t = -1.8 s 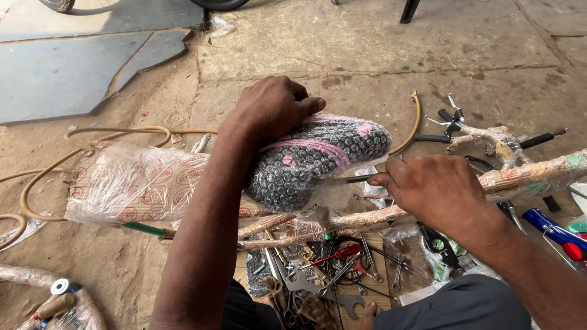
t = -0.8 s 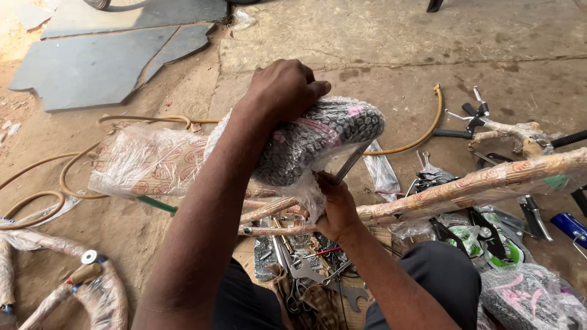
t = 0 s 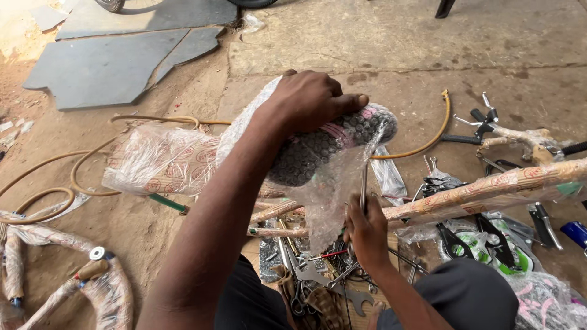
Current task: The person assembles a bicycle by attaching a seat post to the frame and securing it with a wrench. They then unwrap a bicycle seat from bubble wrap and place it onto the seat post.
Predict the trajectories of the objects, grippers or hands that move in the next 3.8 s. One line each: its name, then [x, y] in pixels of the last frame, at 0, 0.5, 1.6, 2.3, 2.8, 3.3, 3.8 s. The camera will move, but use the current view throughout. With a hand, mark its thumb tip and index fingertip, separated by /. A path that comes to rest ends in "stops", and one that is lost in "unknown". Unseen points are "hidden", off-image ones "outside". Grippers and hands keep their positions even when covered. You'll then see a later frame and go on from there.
bubble-wrapped black and pink bicycle seat: [314, 139] [319, 139] [320, 135] [318, 139] [316, 137] [315, 144] [325, 131]
metal socket wrench: [364, 183] [380, 208] [366, 209] [342, 201] [362, 174] [372, 182] [375, 186]
wrapped bicycle frame with rear rack: [330, 220] [334, 223] [337, 225] [337, 226] [338, 224] [327, 212] [313, 220]
left hand: [364, 102]/[331, 118] [370, 97]/[347, 102] [363, 94]/[345, 96] [358, 94]/[342, 97] [363, 96]/[345, 101] [370, 143]/[341, 122] [374, 129]/[348, 119]
right hand: [355, 202]/[352, 207] [370, 219]/[377, 224] [365, 219]/[359, 218] [346, 199]/[341, 204] [363, 176]/[368, 175] [381, 194]/[386, 192] [376, 191]/[376, 196]

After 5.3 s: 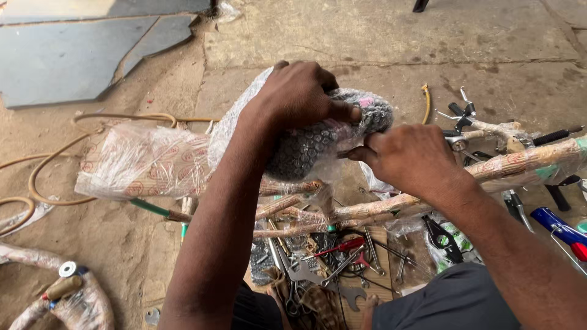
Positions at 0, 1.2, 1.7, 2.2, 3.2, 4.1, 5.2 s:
bubble-wrapped black and pink bicycle seat: [303, 131] [303, 133] [307, 144] [311, 159] [310, 146] [306, 138] [308, 149]
metal socket wrench: [350, 153] [331, 203] [364, 171] [392, 203] [372, 172] [345, 204] hidden
wrapped bicycle frame with rear rack: [328, 215] [324, 205] [330, 216] [330, 196] [328, 215] [334, 212] [331, 195]
left hand: [360, 120]/[333, 104] [348, 128]/[333, 112] [360, 145]/[339, 122] [354, 169]/[350, 132] [359, 133]/[348, 107] [344, 120]/[335, 93] [351, 132]/[342, 115]
right hand: [365, 163]/[386, 165] [326, 192]/[320, 194] [396, 173]/[407, 178] [405, 212]/[392, 205] [397, 180]/[408, 180] [338, 199]/[340, 207] [333, 198]/[330, 192]

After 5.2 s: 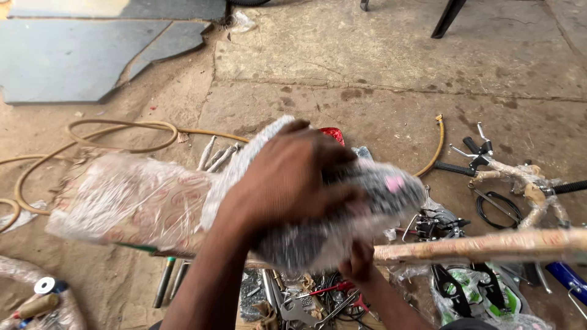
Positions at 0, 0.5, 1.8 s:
bubble-wrapped black and pink bicycle seat: [314, 200] [312, 179] [304, 167]
left hand: [364, 189]/[354, 164] [345, 133]/[327, 113] [323, 209]/[330, 196]
right hand: [335, 233]/[333, 226] [393, 230]/[401, 224] [361, 226]/[362, 219]

